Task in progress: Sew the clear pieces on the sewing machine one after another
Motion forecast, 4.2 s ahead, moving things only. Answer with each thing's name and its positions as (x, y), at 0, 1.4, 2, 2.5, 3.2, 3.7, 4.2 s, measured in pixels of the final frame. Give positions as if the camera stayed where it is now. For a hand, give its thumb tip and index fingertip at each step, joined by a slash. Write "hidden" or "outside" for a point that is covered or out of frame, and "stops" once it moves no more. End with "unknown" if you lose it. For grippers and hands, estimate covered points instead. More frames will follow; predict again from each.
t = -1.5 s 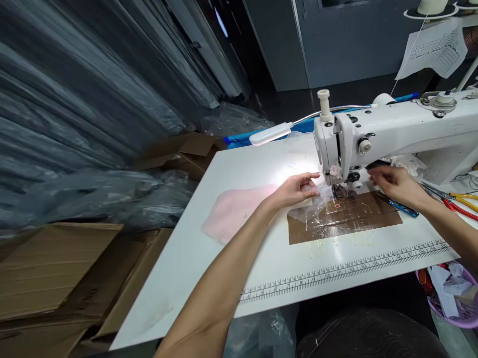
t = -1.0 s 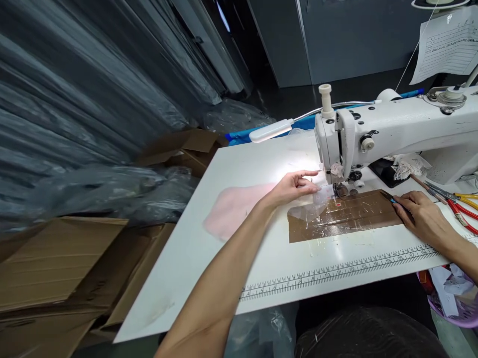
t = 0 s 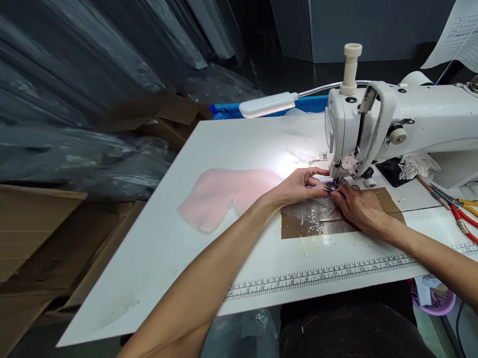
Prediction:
blue thread snips: (338, 191) (367, 193) (364, 195) (336, 189) (334, 188) (379, 189) (381, 189)
clear sheer fabric piece: (311, 206) (313, 204) (309, 204) (307, 207) (307, 205) (301, 150) (302, 124)
left hand: (329, 195)/(331, 177) (335, 194)/(328, 187) (328, 190)/(323, 172) (328, 192)/(324, 167) (329, 191)/(325, 166) (309, 166)/(299, 171) (312, 152)/(311, 150)
right hand: (331, 192)/(338, 194) (358, 189)/(359, 201) (357, 194)/(353, 198) (331, 191)/(336, 192) (328, 187)/(333, 192) (372, 186)/(373, 195) (374, 186)/(373, 194)

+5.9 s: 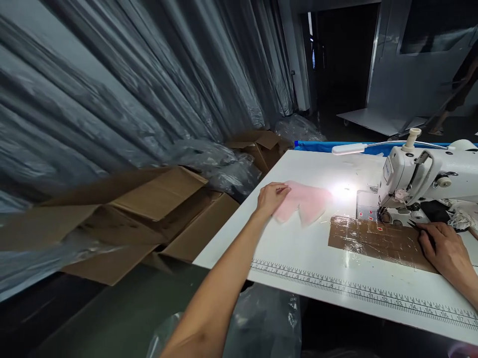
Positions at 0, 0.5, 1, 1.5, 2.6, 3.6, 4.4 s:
blue thread snips: (420, 229) (429, 236) stops
clear sheer fabric piece: (300, 201) (312, 208) (392, 270) (375, 231) stops
left hand: (288, 188)/(288, 188) (312, 200)/(315, 200) (374, 251)/(368, 227) (360, 223)/(365, 219) (370, 231)/(361, 215) (367, 238)/(362, 221) (366, 234)/(362, 220)
right hand: (421, 231)/(414, 225) (422, 231)/(414, 226) (404, 306)/(402, 312) (399, 233)/(395, 227) (383, 232)/(372, 222) (385, 240)/(373, 229) (386, 240)/(375, 229)

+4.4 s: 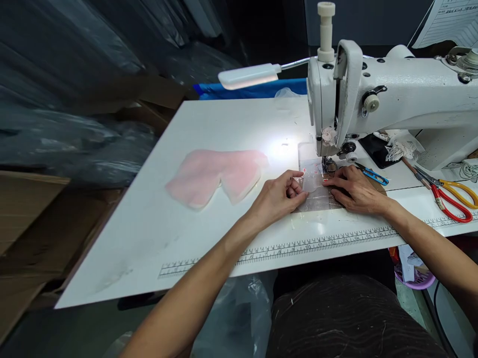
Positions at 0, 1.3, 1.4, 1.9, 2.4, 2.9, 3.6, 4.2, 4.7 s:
left hand: (307, 193)/(304, 178) (305, 193)/(302, 177) (303, 185)/(299, 172) (316, 184)/(318, 176) (318, 179)/(321, 166) (317, 182)/(322, 169) (318, 182)/(322, 169) (319, 189)/(322, 185) (320, 187)/(321, 178)
right hand: (331, 192)/(320, 184) (334, 198)/(320, 196) (333, 198)/(319, 196) (333, 195)/(319, 193) (332, 189)/(320, 184) stops

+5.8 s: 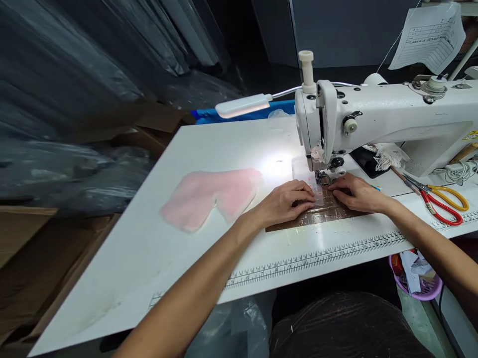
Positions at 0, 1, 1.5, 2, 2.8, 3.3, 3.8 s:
clear sheer fabric piece: (317, 196) (316, 192) (314, 192) (311, 190) (310, 185) (307, 177) (303, 172)
left hand: (314, 203)/(316, 203) (317, 201)/(317, 205) (315, 205)/(319, 206) (310, 210)/(317, 206) (311, 209)/(318, 196) (312, 204)/(317, 189) (313, 202)/(316, 184)
right hand: (334, 192)/(325, 192) (329, 194)/(316, 190) (330, 197)/(317, 195) (329, 197)/(315, 193) (327, 197)/(315, 192) (327, 195)/(315, 189) (330, 172)/(335, 185)

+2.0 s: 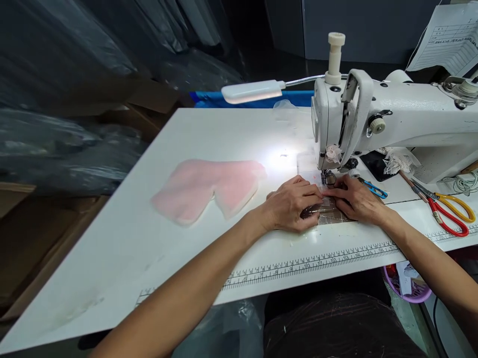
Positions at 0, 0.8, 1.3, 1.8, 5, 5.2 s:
clear sheer fabric piece: (317, 189) (316, 184) (314, 175) (309, 170) stops
left hand: (315, 211)/(322, 207) (316, 210)/(323, 196) (317, 205)/(323, 188) (317, 202)/(321, 184) (309, 177)/(306, 157) (308, 172)/(305, 159)
right hand: (335, 199)/(320, 192) (333, 198)/(320, 192) (333, 196)/(320, 189) (338, 172)/(341, 186) unknown

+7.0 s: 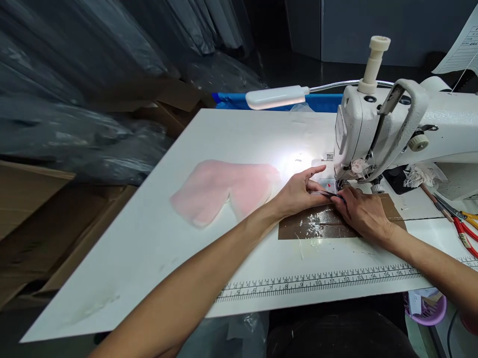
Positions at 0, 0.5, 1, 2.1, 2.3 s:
blue thread snips: (334, 196) (336, 196) (334, 195) (370, 197) (369, 196)
left hand: (333, 201)/(325, 167) (336, 200)/(326, 166) (331, 201)/(328, 167) (323, 193)/(320, 165) (327, 191)/(326, 170)
right hand: (330, 196)/(339, 199) (332, 194)/(340, 200) (329, 195)/(339, 201) (367, 189)/(367, 204) (368, 189)/(367, 203)

